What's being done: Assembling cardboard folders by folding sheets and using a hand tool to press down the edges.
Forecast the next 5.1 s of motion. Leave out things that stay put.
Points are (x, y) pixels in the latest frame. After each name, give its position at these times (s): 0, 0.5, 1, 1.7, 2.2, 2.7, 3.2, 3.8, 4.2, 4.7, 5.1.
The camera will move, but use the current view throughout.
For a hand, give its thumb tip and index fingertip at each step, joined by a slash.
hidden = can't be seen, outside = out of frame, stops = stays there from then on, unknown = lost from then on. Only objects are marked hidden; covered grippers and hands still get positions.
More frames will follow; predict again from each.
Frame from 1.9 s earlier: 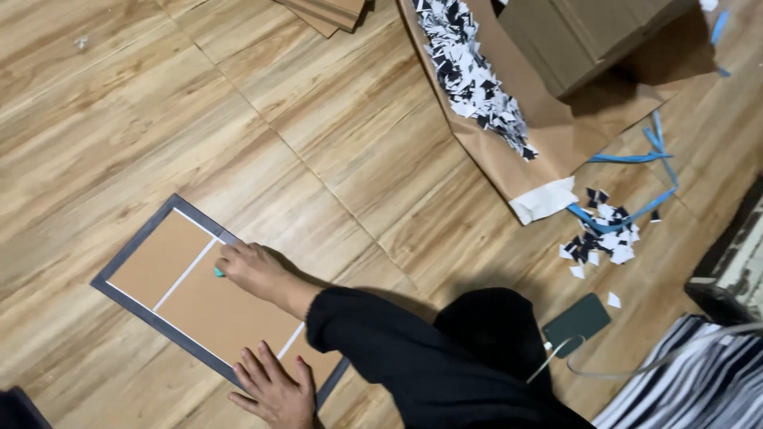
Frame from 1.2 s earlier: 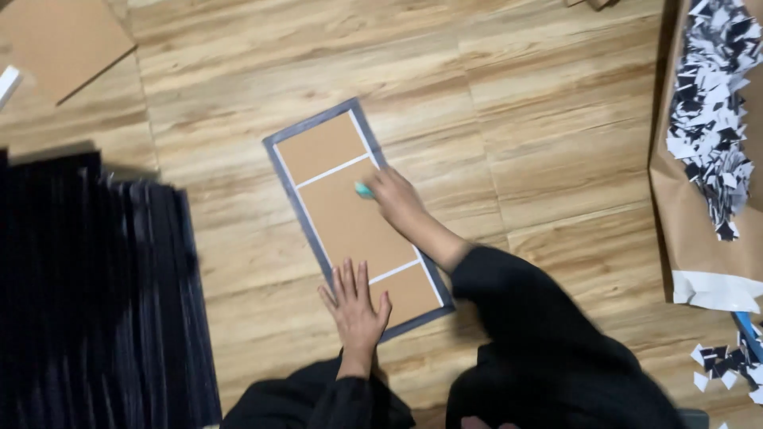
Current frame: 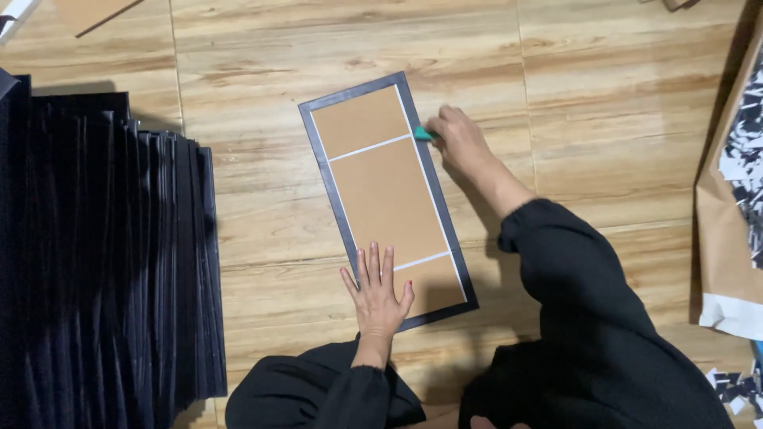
cardboard folder with dark border: (389, 204) (389, 204) (389, 204) (389, 204) (389, 204) (389, 204) (389, 204) (389, 204) (399, 192) (411, 202) (407, 196)
green hand tool: (424, 135) (417, 137) (442, 133) (450, 127) (439, 131) (404, 43) (415, 148) (487, 298) (606, 311) (535, 268) (486, 314)
left hand: (409, 283)/(391, 248) (408, 284)/(391, 249) (407, 282)/(389, 247) (407, 280)/(389, 245) (408, 280)/(388, 245) (408, 281)/(385, 243) (409, 277)/(390, 243) (410, 287)/(393, 254) (401, 294)/(378, 275) (426, 321)/(408, 290) (424, 315)/(396, 281)
right hand: (432, 142)/(433, 134) (426, 142)/(422, 137) (451, 140)/(448, 129) (458, 132)/(455, 124) (447, 134)/(443, 125) (414, 55)/(408, 34) (423, 154)/(422, 147) (488, 302)/(487, 285) (532, 281)/(545, 263) (518, 280)/(540, 255) (487, 310)/(490, 299)

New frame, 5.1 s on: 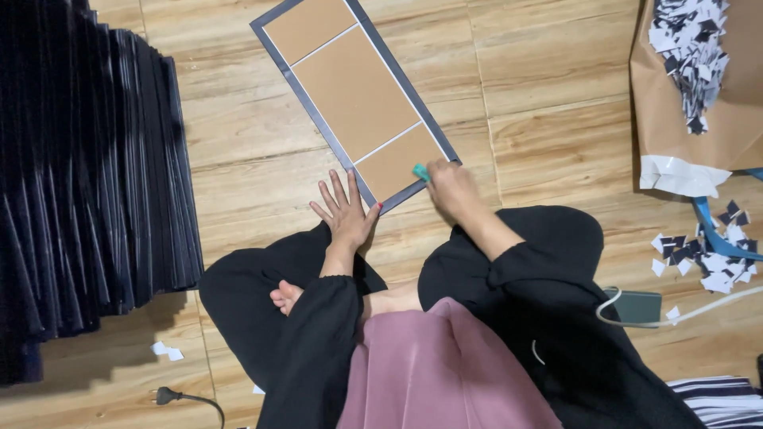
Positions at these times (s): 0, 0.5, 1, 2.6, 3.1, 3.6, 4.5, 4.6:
green hand tool: (423, 174) (428, 170) (491, 123) (525, 111) stops
cardboard folder with white flaps: hidden hidden (453, 8) (453, 8) outside outside (338, 88) (339, 103)
right hand: (430, 183)/(432, 174) (435, 182)/(437, 171) (485, 134)/(499, 122) (425, 156)/(429, 123) (447, 8)/outside (420, 75)/(425, 59) (411, 140)/(444, 122) (406, 147)/(439, 126)

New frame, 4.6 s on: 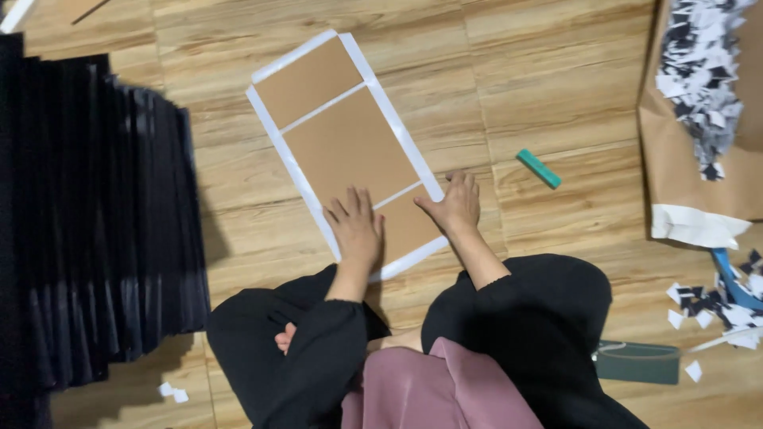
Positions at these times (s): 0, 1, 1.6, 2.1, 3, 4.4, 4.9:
green hand tool: (539, 168) (539, 168) (539, 168) (523, 175) (412, 181) (341, 121) (318, 82)
cardboard folder with white flaps: (351, 155) (349, 172) (343, 170) (338, 174) stops
left hand: (381, 216)/(364, 191) (373, 182)/(401, 144) (383, 195)/(398, 149) (397, 196)/(398, 160) (381, 186)/(391, 158) (377, 186)/(386, 160) (379, 187)/(385, 164)
right hand: (417, 202)/(450, 180) (423, 205)/(433, 183) (423, 210)/(427, 181) (524, 194)/(535, 179) (432, 198)/(427, 187) (363, 134)/(358, 123) (338, 106)/(332, 91)

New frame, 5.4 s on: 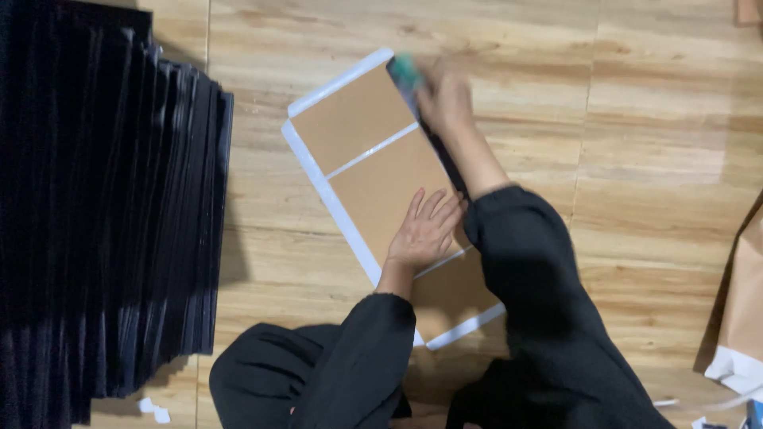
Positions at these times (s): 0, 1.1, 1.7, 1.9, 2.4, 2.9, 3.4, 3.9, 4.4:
green hand tool: (407, 74) (423, 105) (436, 128) (430, 167) (469, 170) (469, 178) (483, 230) (519, 291) (638, 286)
left hand: (450, 229)/(455, 203) (446, 230)/(462, 202) (447, 231)/(464, 206) (448, 232)/(462, 210) (446, 228)/(463, 197) (438, 225)/(448, 189) (440, 227)/(456, 190) (459, 228)/(462, 195) (462, 269)/(499, 233)
right hand: (419, 89)/(415, 66) (428, 123)/(424, 105) (441, 144)/(440, 126) (442, 178)/(438, 163) (472, 186)/(471, 172) (475, 198)/(474, 183) (492, 241)/(490, 232) (525, 297)/(525, 290) (627, 297)/(649, 287)

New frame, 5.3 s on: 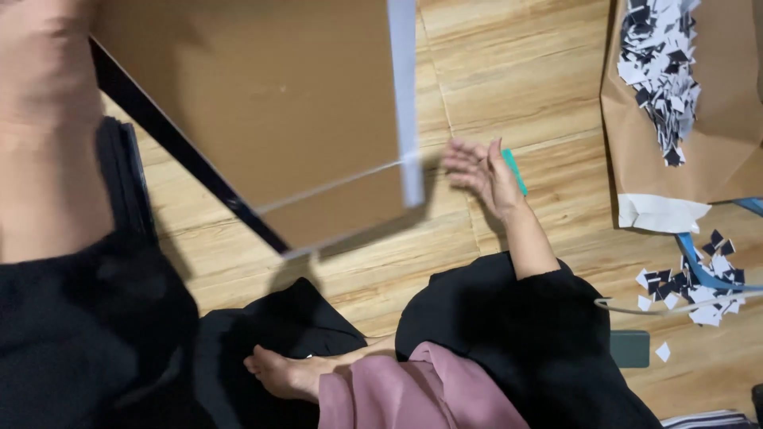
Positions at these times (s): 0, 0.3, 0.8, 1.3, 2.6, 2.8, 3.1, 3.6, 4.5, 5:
green hand tool: (515, 173) (515, 173) (515, 173) (515, 173) (361, 182) (338, 168) (342, 158) (296, 117) (251, 57) (224, 30)
cardboard folder with white flaps: (310, 166) (315, 163) (315, 164) (317, 164) (289, 171) stops
right hand: (500, 139)/(453, 143) (416, 182)/(407, 179) (393, 217)/(396, 182) (393, 219)/(386, 188) (372, 197)/(372, 187) (352, 180)/(352, 171) (356, 173)/(359, 164) (313, 128)/(310, 115) (273, 73)/(267, 61) (250, 52)/(251, 39)

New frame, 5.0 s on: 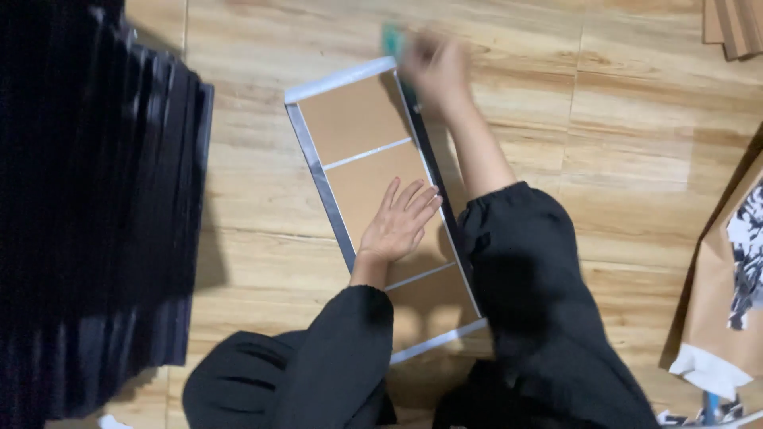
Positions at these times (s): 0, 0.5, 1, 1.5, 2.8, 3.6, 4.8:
green hand tool: (395, 48) (435, 91) (489, 236) (452, 253) (466, 243) stops
right hand: (402, 75)/(408, 60) (437, 97)/(451, 71) (490, 237)/(496, 225) (442, 263)/(449, 236) (458, 249)/(468, 230) stops

